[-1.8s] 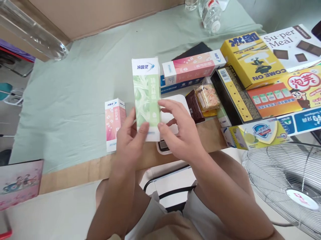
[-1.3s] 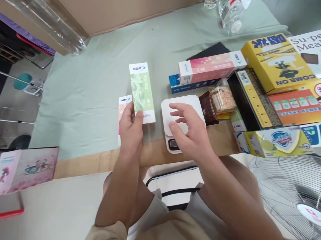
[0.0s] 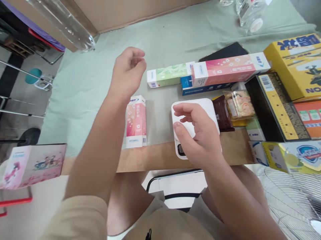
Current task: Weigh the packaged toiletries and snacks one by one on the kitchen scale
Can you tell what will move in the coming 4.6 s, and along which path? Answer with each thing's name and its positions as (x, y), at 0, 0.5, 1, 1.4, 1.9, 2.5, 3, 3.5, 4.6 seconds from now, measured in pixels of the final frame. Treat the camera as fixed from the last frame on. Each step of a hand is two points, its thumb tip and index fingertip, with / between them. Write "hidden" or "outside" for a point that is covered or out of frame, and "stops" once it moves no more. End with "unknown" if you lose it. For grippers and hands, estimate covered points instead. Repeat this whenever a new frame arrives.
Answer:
pink toothpaste box: (136, 121) (132, 125) (142, 121) (186, 120) (189, 124) (143, 111) (167, 62) (173, 62) (173, 62)
left hand: (140, 63)/(142, 54) (123, 129)/(133, 120) (128, 164)/(135, 121) (181, 152)/(185, 128) (176, 136)/(173, 124) (133, 119)/(133, 112) (153, 61)/(158, 60) (141, 43)/(149, 43) (4, 203)/(11, 190)
right hand: (175, 124)/(170, 111) (139, 144)/(138, 126) (149, 138)/(147, 125) (194, 130)/(188, 116) (199, 124)/(197, 120) (177, 128)/(171, 123) (179, 116)/(171, 115) (169, 118)/(162, 118) (32, 154)/(32, 154)

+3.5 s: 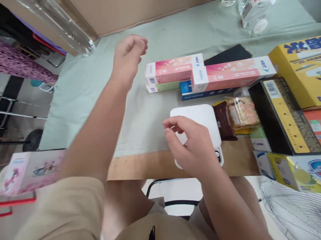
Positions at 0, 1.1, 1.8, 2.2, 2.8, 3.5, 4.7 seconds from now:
pink drinking glass carton: (31, 171) outside (39, 194) (188, 149) (198, 134) (136, 104) (162, 94)
left hand: (140, 49)/(147, 49) (3, 211)/(11, 197) (39, 194)/(59, 154) (158, 153)/(170, 116) (182, 156)/(170, 113) (128, 124)/(131, 98) (153, 126)/(147, 103)
right hand: (167, 130)/(160, 128) (33, 160)/(33, 160) (131, 179)/(119, 146) (218, 162)/(225, 130) (216, 163)/(234, 137) (148, 127)/(154, 96) (182, 118)/(190, 103)

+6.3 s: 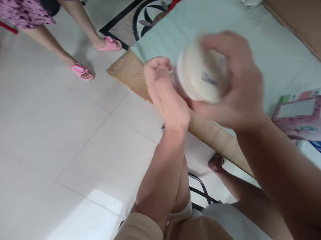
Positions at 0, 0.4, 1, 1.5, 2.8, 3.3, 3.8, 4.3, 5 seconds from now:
cream Dove jar: (202, 72) outside outside outside (248, 95) (212, 89) (156, 73) (140, 69) (140, 69)
left hand: (193, 74)/(197, 65) outside outside outside (266, 115)/(275, 84) (232, 104)/(226, 78) (173, 86)/(145, 61) (183, 70)/(124, 42) outside/(302, 104)
right hand: (186, 105)/(190, 54) (318, 183)/outside outside outside (306, 160)/outside (256, 135)/(266, 118) (178, 92)/(177, 64) (163, 92)/(167, 66) outside

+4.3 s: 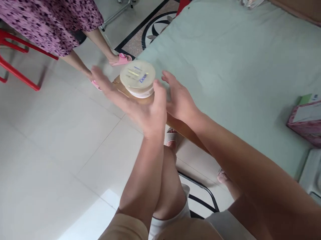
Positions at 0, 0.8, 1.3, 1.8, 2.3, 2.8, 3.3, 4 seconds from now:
pink drinking glass carton: (307, 121) (307, 121) outside outside outside outside outside outside
left hand: (163, 81)/(108, 65) outside outside outside outside outside outside outside
right hand: (156, 99)/(160, 75) outside outside outside outside outside outside outside

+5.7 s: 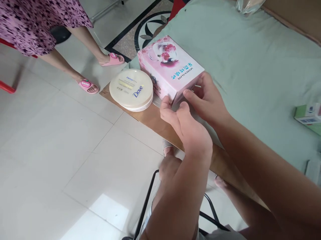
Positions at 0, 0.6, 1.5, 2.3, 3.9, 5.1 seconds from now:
pink toothpaste box: outside outside outside outside outside (181, 118)
left hand: (170, 103)/(167, 95) (246, 105)/(234, 128) outside outside outside (111, 120)/(124, 145)
right hand: (182, 92)/(189, 82) (235, 119)/(255, 90) outside outside outside (205, 168)/(216, 141)

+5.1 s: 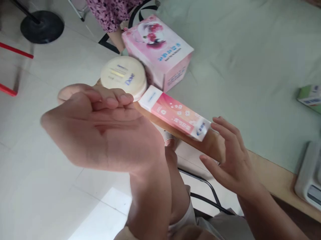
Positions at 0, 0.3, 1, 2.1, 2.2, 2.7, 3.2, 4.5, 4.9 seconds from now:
pink toothpaste box: (316, 91) (316, 91) (316, 91) outside outside outside outside (199, 103) (193, 101)
left hand: (90, 101)/(107, 126) outside outside outside outside outside outside/(313, 123) (148, 84)/(143, 121) (151, 75)/(148, 119)
right hand: (200, 152)/(210, 125) (309, 174)/outside outside outside outside outside outside (216, 122)/(222, 105) (212, 117)/(214, 102)

